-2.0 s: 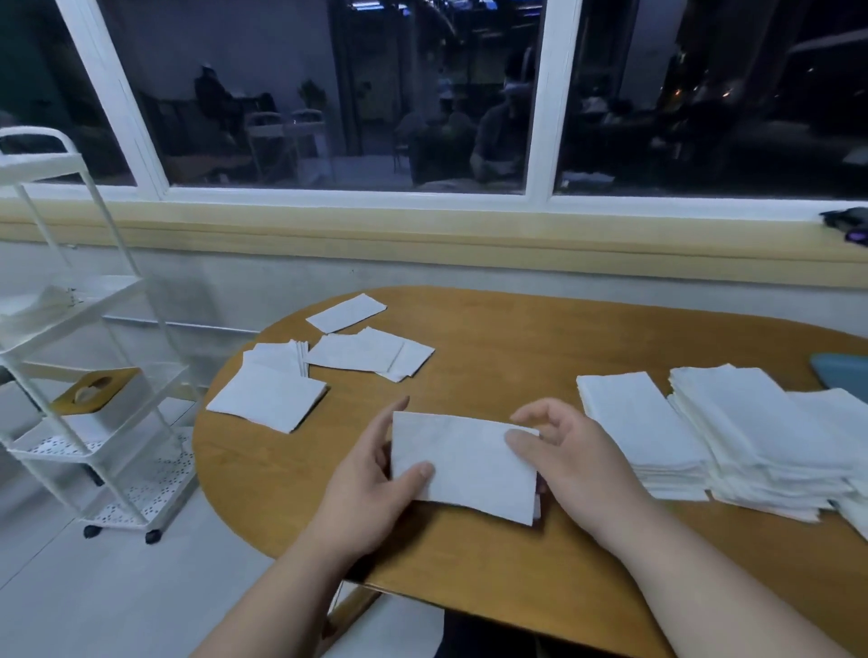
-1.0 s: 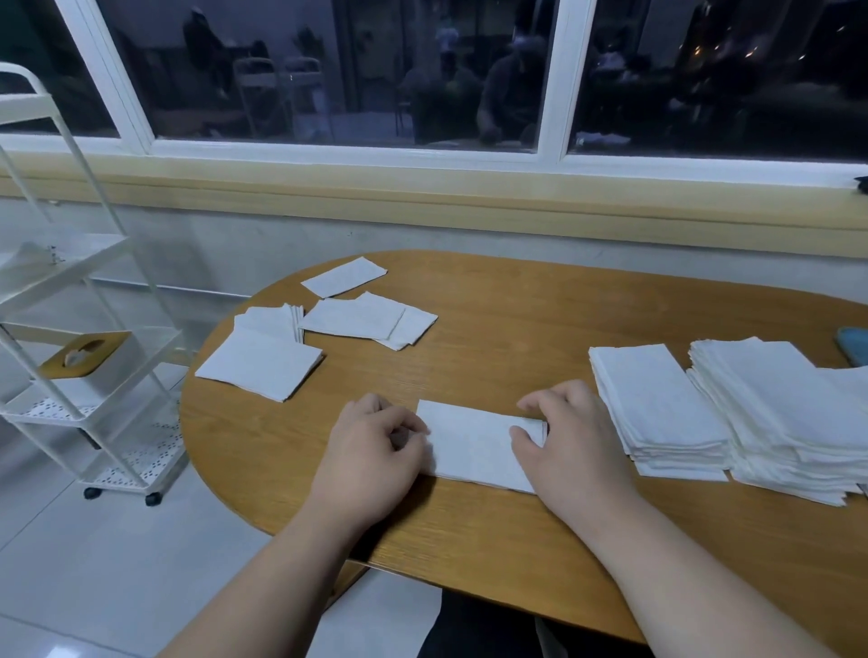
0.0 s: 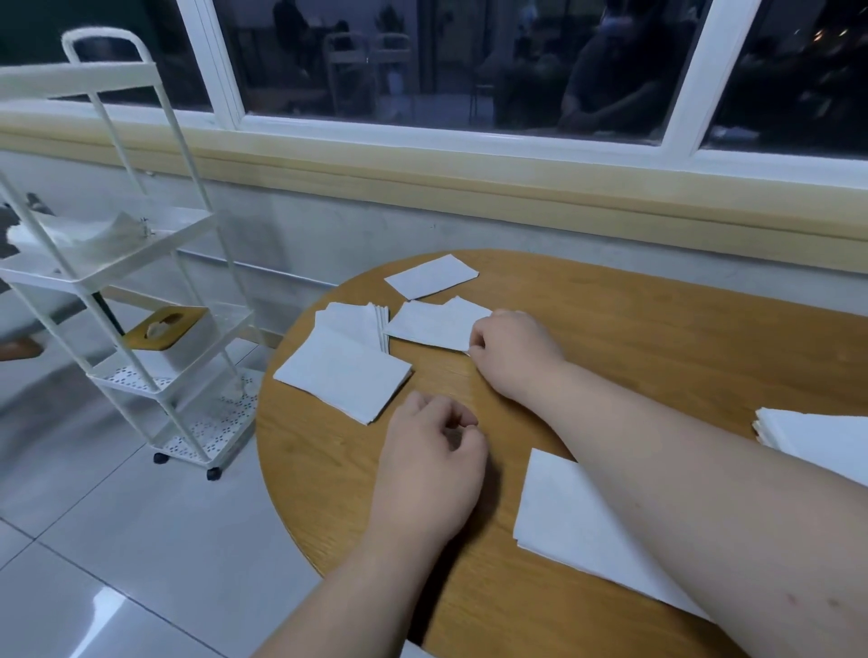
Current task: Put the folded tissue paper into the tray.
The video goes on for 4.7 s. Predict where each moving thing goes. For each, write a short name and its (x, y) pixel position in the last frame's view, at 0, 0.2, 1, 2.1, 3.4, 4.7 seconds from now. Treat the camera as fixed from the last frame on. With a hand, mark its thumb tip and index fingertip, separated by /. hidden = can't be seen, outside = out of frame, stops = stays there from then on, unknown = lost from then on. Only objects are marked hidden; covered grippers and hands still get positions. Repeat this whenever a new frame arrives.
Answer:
white folded tissue: (434, 326) (440, 327) (458, 342) (632, 532) (617, 532) (617, 532)
white folded tissue: hidden hidden (467, 363) (467, 363) (467, 363) (488, 354)
left hand: (472, 423)/(481, 429) (472, 423)/(481, 429) (472, 425)/(481, 422) (543, 478)/(569, 445) (479, 428)/(487, 414) (476, 423)/(440, 352)
right hand: (480, 341)/(475, 353) (490, 337)/(487, 354) (493, 347)/(514, 357) (663, 476)/(681, 438) (523, 390)/(512, 375) (534, 358)/(536, 371)

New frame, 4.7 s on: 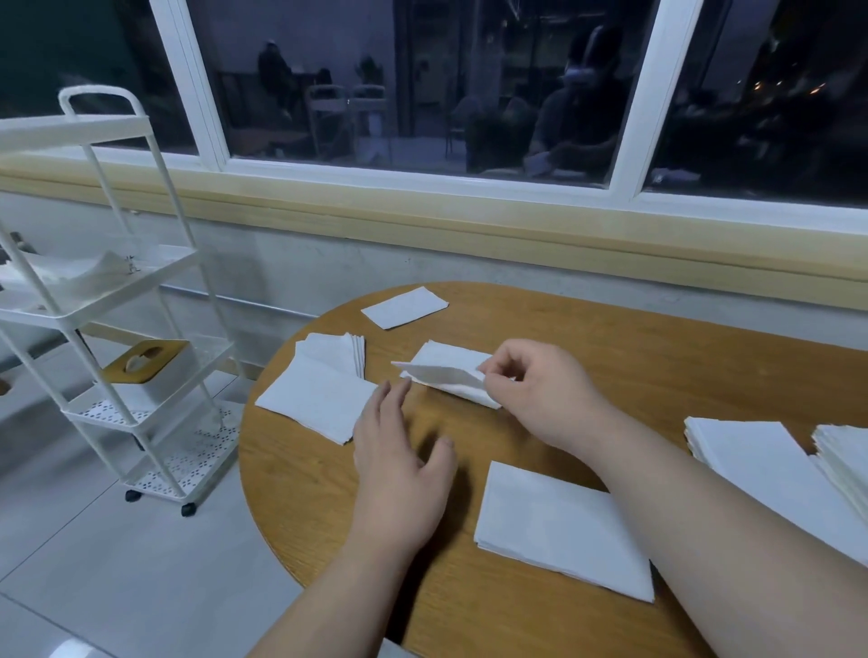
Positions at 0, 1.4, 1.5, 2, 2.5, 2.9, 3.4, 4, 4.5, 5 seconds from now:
white folded tissue: (450, 376) (565, 520) (564, 521) (564, 530) (564, 530) (564, 530) (564, 530) hidden hidden hidden
white folded tissue: (453, 357) (453, 357) (453, 357) (453, 357) (464, 368) (544, 386) (558, 480) (567, 510) (564, 526) (564, 526)
left hand: (441, 438)/(408, 375) (514, 494)/(526, 488) (510, 496)/(520, 492) (479, 467)/(493, 474) (475, 466)/(488, 474) (483, 458)/(467, 403) (504, 485)/(495, 409) (507, 501)/(525, 481) (493, 485)/(511, 486) (478, 467)/(490, 468)
right hand: (490, 378)/(491, 389) (607, 492)/(604, 455) (603, 495)/(602, 459) (536, 411)/(525, 393) (523, 379)/(517, 391) (586, 368)/(583, 380) (642, 460)/(638, 474) (616, 485)/(622, 461) (597, 467)/(592, 451) (505, 409)/(505, 407)

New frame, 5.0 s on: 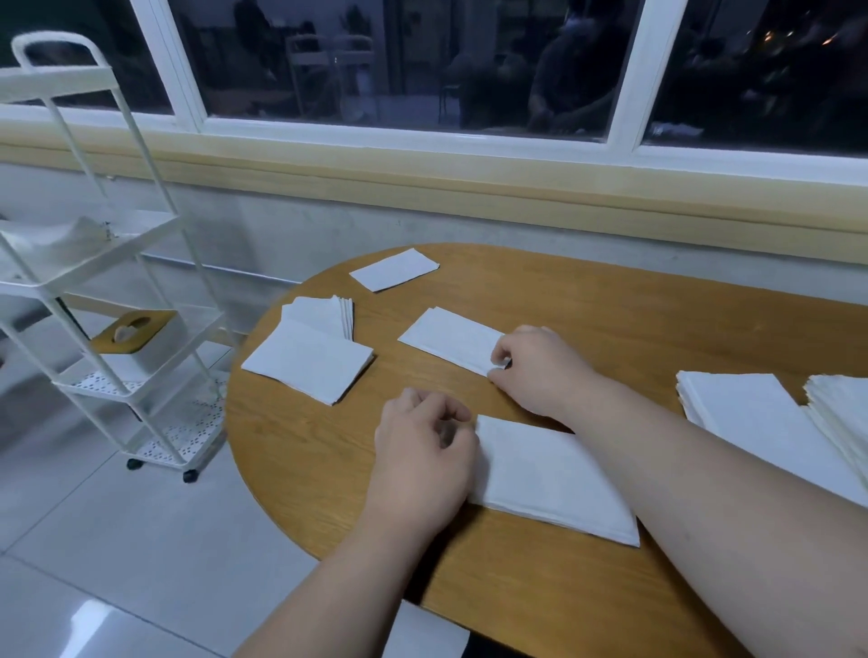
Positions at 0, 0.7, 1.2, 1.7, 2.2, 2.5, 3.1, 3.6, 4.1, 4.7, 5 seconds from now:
white folded tissue: (453, 339) (453, 339) (456, 341) (472, 336) (473, 336) (479, 329) (579, 401) (566, 419) (555, 449) (547, 472) (550, 482)
left hand: (464, 423)/(476, 423) (464, 424)/(478, 428) (466, 426)/(479, 430) (465, 425)/(479, 430) (465, 426)/(479, 431) (468, 425)/(480, 431) (487, 433)/(485, 418) (508, 455)/(506, 429) (498, 453)/(501, 437) (486, 460)/(504, 459) (470, 440)/(489, 443)
right hand: (493, 368)/(494, 366) (483, 371)/(508, 373) (518, 341)/(518, 350) (528, 330)/(525, 329) (532, 338)/(526, 334) (531, 325)/(533, 325) (636, 373)/(636, 368) (622, 391)/(634, 392) (623, 418)/(625, 408) (612, 452)/(592, 438) (574, 397)/(567, 394)

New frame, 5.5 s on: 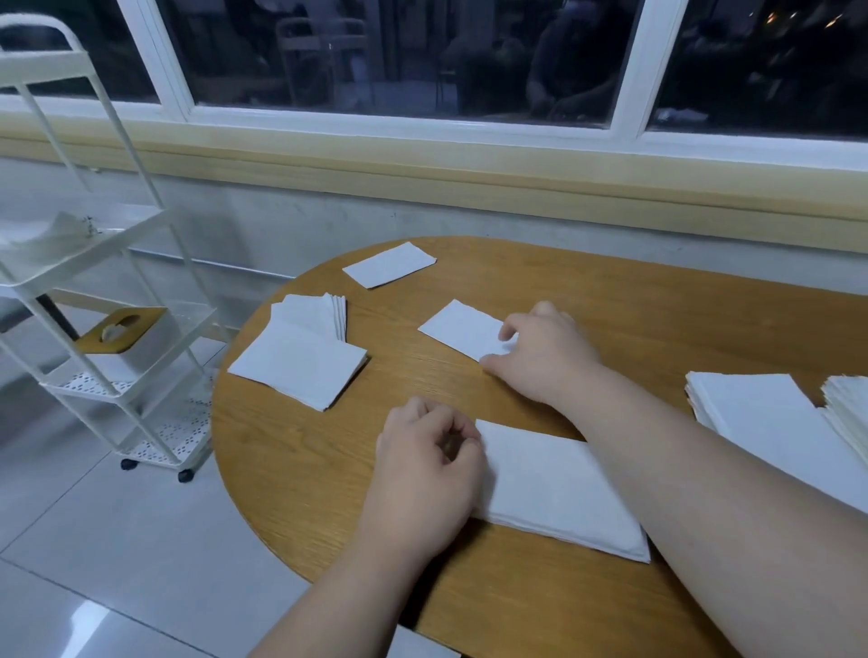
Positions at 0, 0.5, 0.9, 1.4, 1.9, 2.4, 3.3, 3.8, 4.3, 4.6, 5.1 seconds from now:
white folded tissue: (471, 331) (495, 359) (553, 454) (548, 468) (546, 476) (546, 485) (546, 485) (546, 485) (546, 485) hidden hidden
white folded tissue: (389, 265) (389, 265) (389, 265) (389, 265) (389, 265) (389, 265) (389, 282) (469, 313) (604, 411) (593, 463) (546, 472)
left hand: (469, 437)/(480, 450) (468, 424)/(447, 370) (494, 450)/(493, 376) (497, 456)/(514, 452) (491, 451)/(502, 457) (365, 393)/(375, 393) (369, 398)/(376, 404) (383, 406)/(390, 405) (549, 443)/(515, 362) (531, 473)/(542, 408) (497, 465)/(510, 446)
right hand: (487, 357)/(499, 342) (529, 355)/(535, 364) (592, 420)/(593, 415) (617, 449)/(615, 414) (606, 462)/(603, 446) (439, 355)/(436, 346) (390, 303)/(394, 308) (504, 315)/(501, 330) (712, 421)/(720, 458) (683, 476)/(690, 429) (614, 470)/(608, 422)

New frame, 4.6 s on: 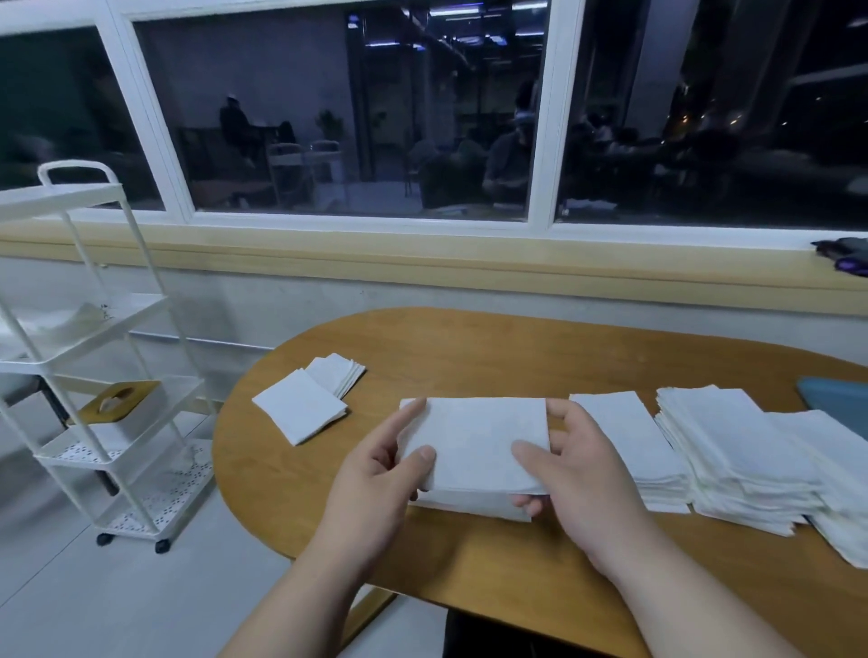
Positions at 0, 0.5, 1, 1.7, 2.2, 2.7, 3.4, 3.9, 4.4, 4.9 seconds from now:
white folded tissue: (475, 444) (465, 471) (462, 474) (583, 428) (612, 415) (613, 427) (633, 433) stops
stack of white folded tissues: (472, 505) (472, 505) (461, 481) (583, 437) (610, 424) (611, 435) (633, 440) stops
white folded tissue: (300, 404) (300, 404) (300, 404) (300, 404) (300, 404) (300, 404) (300, 404) (300, 399) (372, 403) (488, 464)
left hand: (430, 447)/(431, 404) (424, 462)/(434, 450) (427, 467)/(431, 453) (590, 460)/(572, 404) (600, 420)/(607, 391) (600, 430)/(600, 405) (329, 432)/(317, 406) (313, 418)/(316, 423) (382, 434)/(389, 441) (422, 454)/(425, 468)
right hand: (516, 439)/(521, 413) (503, 459)/(502, 429) (488, 462)/(487, 455) (633, 444)/(645, 439) (665, 428)/(650, 415) (644, 428)/(643, 420) (393, 431)/(390, 427) (398, 435)/(392, 435) (433, 444)/(425, 416) (516, 456)/(517, 412)

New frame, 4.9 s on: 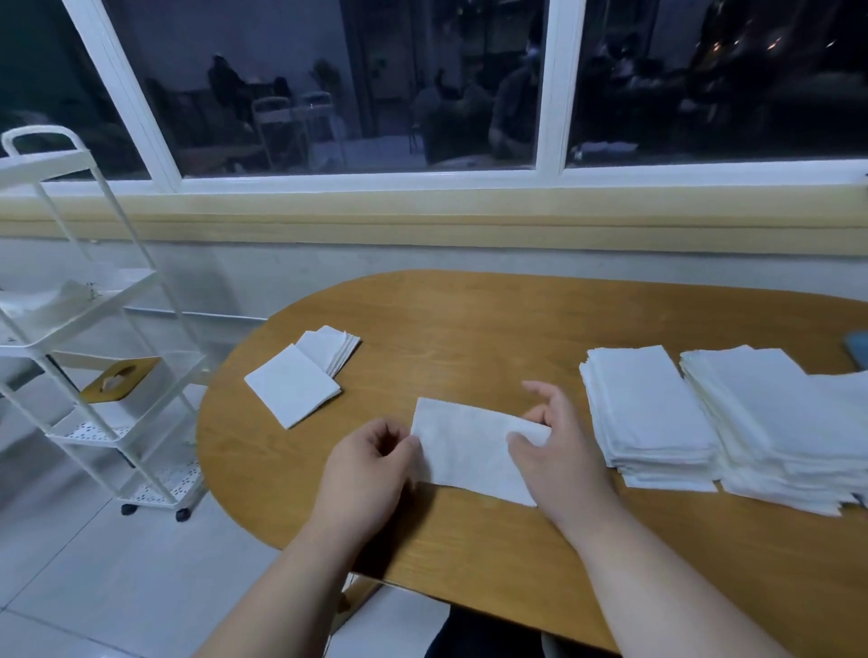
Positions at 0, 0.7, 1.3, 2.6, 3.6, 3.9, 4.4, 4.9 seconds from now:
white folded tissue: (477, 450) (442, 463) (442, 463) (442, 463) hidden hidden hidden hidden
white folded tissue: (292, 385) (292, 385) (284, 371) (469, 450) (459, 469) stops
white folded tissue: hidden hidden hidden (291, 378) (291, 378) (286, 365) (336, 362) (467, 436)
left hand: (412, 435)/(415, 450) (343, 388)/(326, 377) (322, 378)/(318, 388) (432, 406)/(435, 418) (349, 399)/(327, 392) (329, 382)/(312, 390) (352, 378)/(354, 393) (425, 392)/(412, 408)
right hand: (517, 433)/(518, 384) (491, 446)/(480, 426) (490, 446)/(479, 428) (499, 429)/(499, 401) (496, 441)/(488, 418) (498, 441)/(487, 418) (494, 437)/(487, 412) (491, 435)/(491, 398)

